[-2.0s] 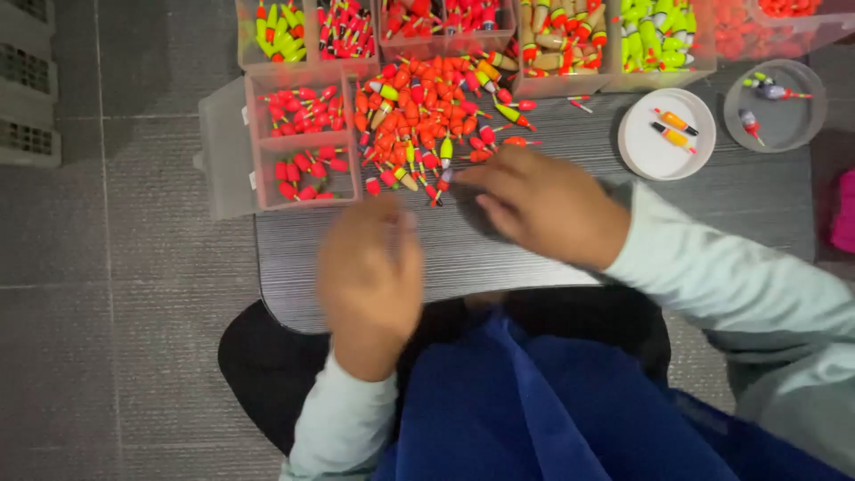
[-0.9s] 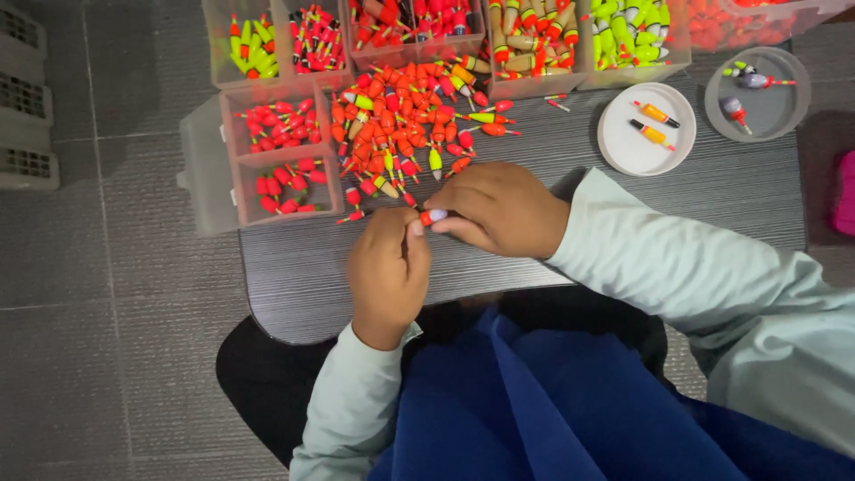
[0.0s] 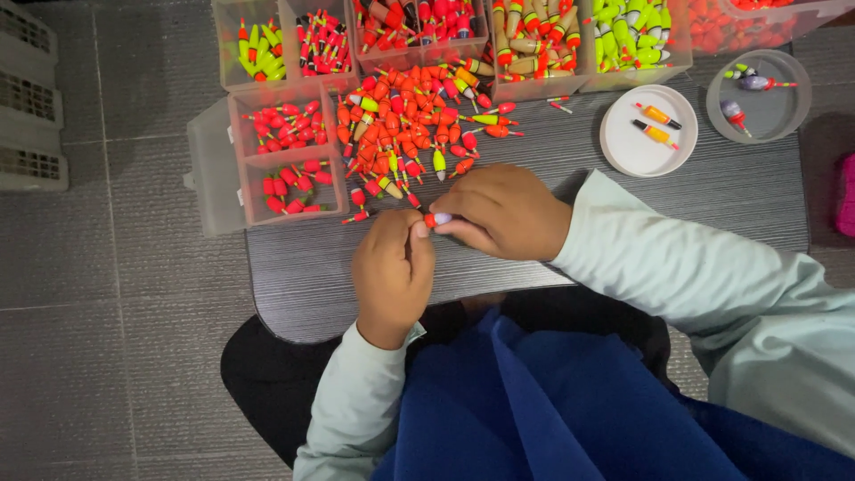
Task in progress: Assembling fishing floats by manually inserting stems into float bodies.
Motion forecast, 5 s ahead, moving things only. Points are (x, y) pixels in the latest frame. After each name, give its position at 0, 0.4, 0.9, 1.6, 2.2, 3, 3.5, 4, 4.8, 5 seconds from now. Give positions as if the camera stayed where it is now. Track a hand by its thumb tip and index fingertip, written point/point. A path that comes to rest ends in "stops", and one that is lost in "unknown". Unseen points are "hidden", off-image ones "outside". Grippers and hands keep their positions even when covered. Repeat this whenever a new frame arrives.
lavender and red float: (437, 220) (438, 221) (745, 84) stops
orange oval float: (498, 131) (498, 131) (498, 131) (498, 131) (498, 131) (498, 131) (498, 131) (498, 131) (511, 205) (510, 193)
left hand: (416, 223)/(425, 223) (420, 223)/(424, 221) (442, 230)/(446, 233) (501, 288)/(538, 265) (495, 277)/(530, 260) (486, 297)/(532, 265) (508, 280)/(535, 261) (518, 222)/(515, 215) (488, 203)/(492, 211) (487, 199)/(494, 214)
right hand: (439, 227)/(435, 207) (441, 230)/(440, 206) (736, 129)/(833, 67) (775, 159)/(785, 185) (774, 155)/(784, 192) (777, 157)/(786, 193) (767, 161)/(782, 187) (545, 186)/(541, 148) (502, 221)/(501, 206) (505, 206)/(499, 189)

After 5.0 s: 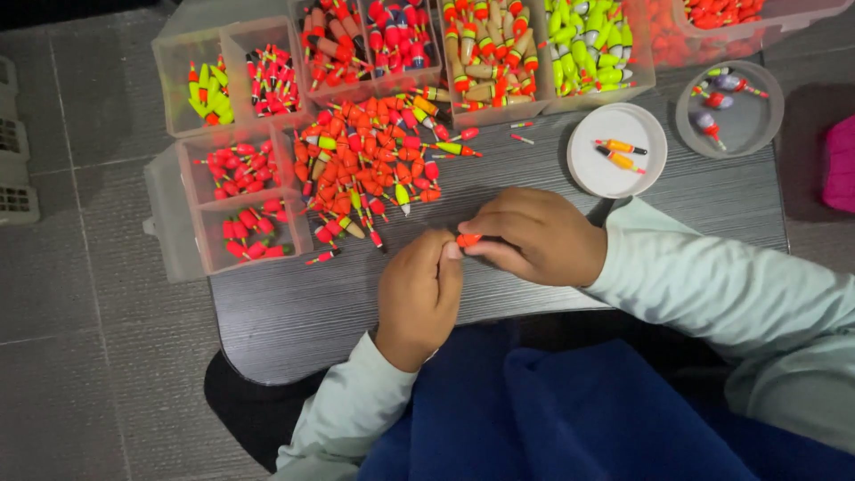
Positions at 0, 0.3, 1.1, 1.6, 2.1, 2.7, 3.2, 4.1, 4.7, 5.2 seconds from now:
yellow float with orange tip: (454, 148) (454, 148) (454, 148) (454, 148) (454, 148) (454, 148) (453, 164) (447, 247) (450, 239) (451, 238)
left hand: (450, 239)/(460, 250) (446, 240)/(455, 250) (446, 239)/(460, 254) (448, 237)/(462, 249) (450, 233)/(461, 236) (460, 241)/(462, 226) (458, 235)/(454, 227) (414, 239)/(447, 254) (430, 243)/(441, 217) (433, 239)/(449, 229)
right hand: (469, 245)/(461, 228) (471, 240)/(462, 230) (468, 260)/(461, 228) (467, 246)/(462, 227) (468, 246)/(464, 221) (685, 24)/outside (475, 168)/(482, 159) (479, 263)/(467, 244) (477, 245)/(471, 226) (477, 237)/(473, 225)

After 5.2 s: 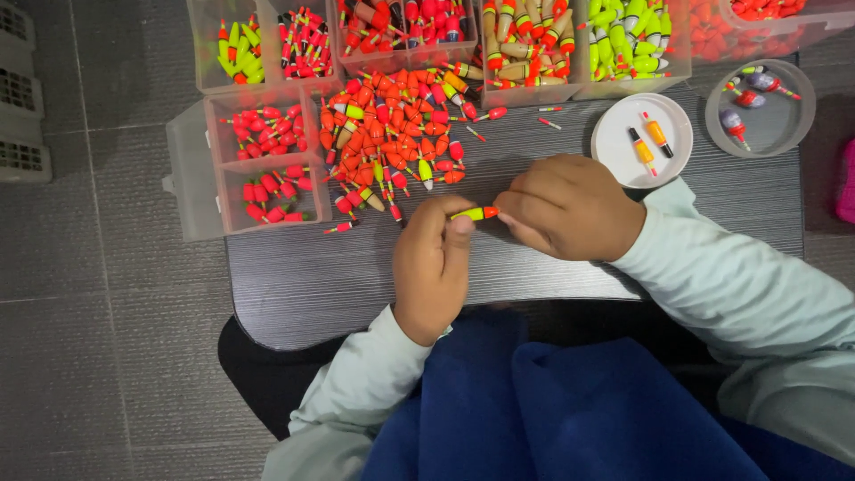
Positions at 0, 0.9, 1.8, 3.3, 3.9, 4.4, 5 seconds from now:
yellow float with orange tip: (474, 214) (485, 215) (185, 86) hidden hidden hidden hidden
slim pink float: (342, 227) (342, 227) (342, 227) (475, 219) (483, 217) stops
left hand: (458, 211)/(473, 205) (473, 216)/(481, 208) (173, 119)/(175, 77) (477, 225)/(463, 212) (468, 215)/(477, 228) (477, 216)/(482, 226) (471, 213)/(479, 219)
right hand: (499, 214)/(496, 202) (503, 217)/(496, 204) (490, 222)/(483, 201) (485, 226)/(479, 214) (491, 218)/(491, 202) (491, 218)/(496, 205) (491, 216)/(487, 201)

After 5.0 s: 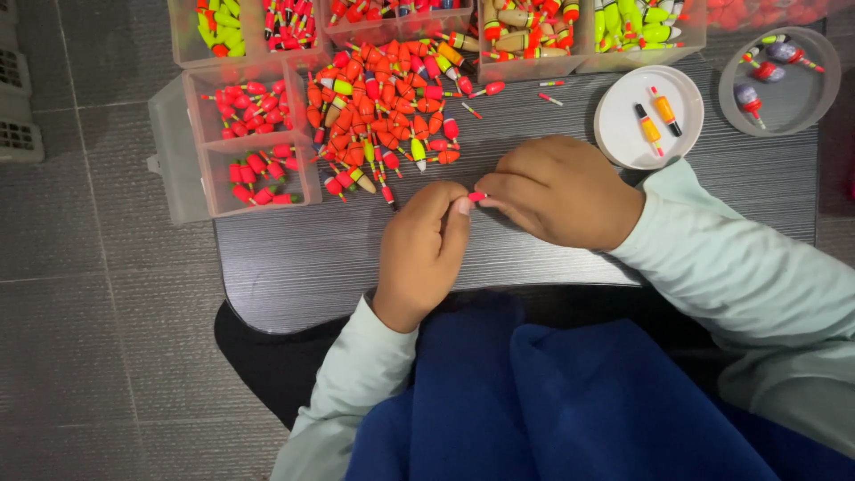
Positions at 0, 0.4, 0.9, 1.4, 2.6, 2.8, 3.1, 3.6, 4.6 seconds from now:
orange oval float: (448, 156) (448, 156) (448, 156) (448, 156) (483, 172) (487, 174) (491, 183) (494, 184) hidden
left hand: (462, 197)/(472, 203) (460, 197)/(472, 199) (461, 198)/(470, 196) (458, 200)/(461, 198) (468, 175)/(469, 167) (471, 184)/(471, 175) (475, 190)/(478, 185) (477, 187)/(481, 184) (454, 179)/(446, 138)
right hand: (484, 199)/(480, 183) (482, 202)/(482, 183) (483, 203)/(477, 180) (485, 211)/(478, 173) (495, 178)/(483, 157) (495, 179)/(488, 160) (486, 194)/(485, 169) (492, 196)/(493, 167) unknown

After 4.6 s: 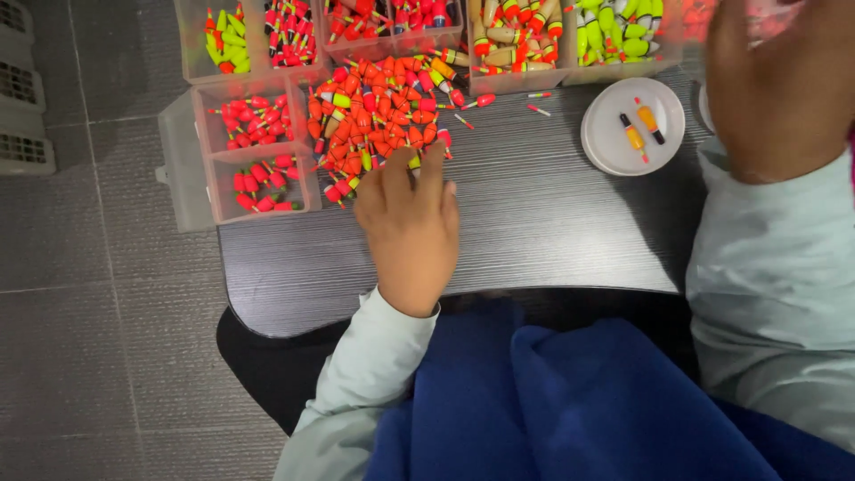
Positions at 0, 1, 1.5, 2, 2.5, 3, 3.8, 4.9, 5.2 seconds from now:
round pinkish-red float: (444, 138) (481, 199) (486, 202) (484, 197) (485, 195) (240, 181) hidden hidden hidden
slim pink float with black end: (383, 202) (383, 202) (383, 202) (383, 202) (383, 202) (383, 202) (462, 194) (484, 198) (481, 198)
left hand: (447, 187)/(439, 148) (496, 208)/(487, 178) (494, 205)/(486, 189) (491, 203)/(485, 188) (484, 202)/(484, 181) (246, 157)/(212, 127) (463, 203)/(446, 199) (483, 201)/(477, 195) (487, 201)/(481, 185)

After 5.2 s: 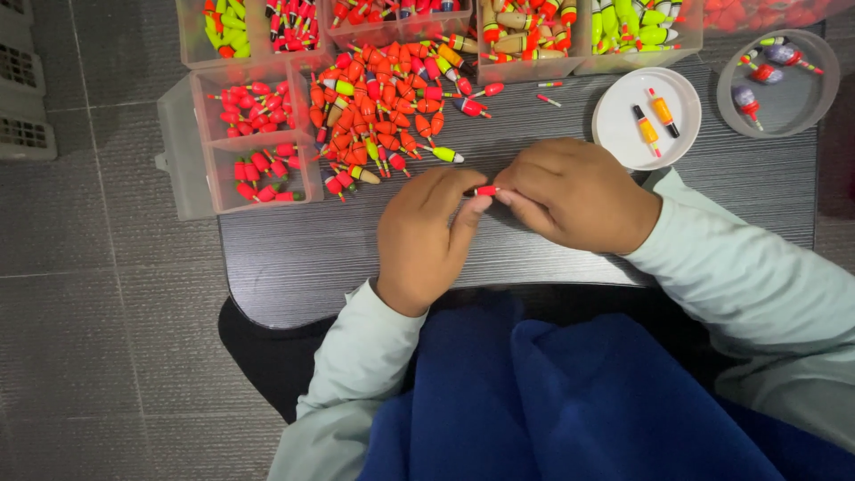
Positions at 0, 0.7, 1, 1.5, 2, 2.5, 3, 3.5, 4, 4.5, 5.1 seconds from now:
slim pink float with black end: (485, 191) (488, 190) (477, 176) hidden hidden hidden hidden hidden hidden hidden hidden
yellow float with white tip: (448, 155) (448, 155) (448, 155) (448, 155) (467, 146) (474, 131) (478, 128) (477, 136) (475, 143) (508, 164) hidden
left hand: (491, 194)/(486, 178) (490, 190)/(486, 176) (460, 175)/(461, 162) (399, 130)/(397, 97) (457, 152)/(449, 142) (465, 142)/(459, 126) (468, 135)/(466, 119) (467, 141)/(464, 127) (452, 142)/(464, 132) (485, 185)/(489, 171) (432, 170)/(440, 161)
right hand: (500, 194)/(500, 187) (504, 194)/(500, 184) (504, 188)/(501, 176) (508, 184)/(501, 164) (504, 438)/(501, 414) (424, 266)/(437, 260) (454, 182)/(457, 183) (412, 255)/(420, 241) (420, 296)/(424, 271) (512, 191)/(505, 168) (452, 235)/(462, 174)

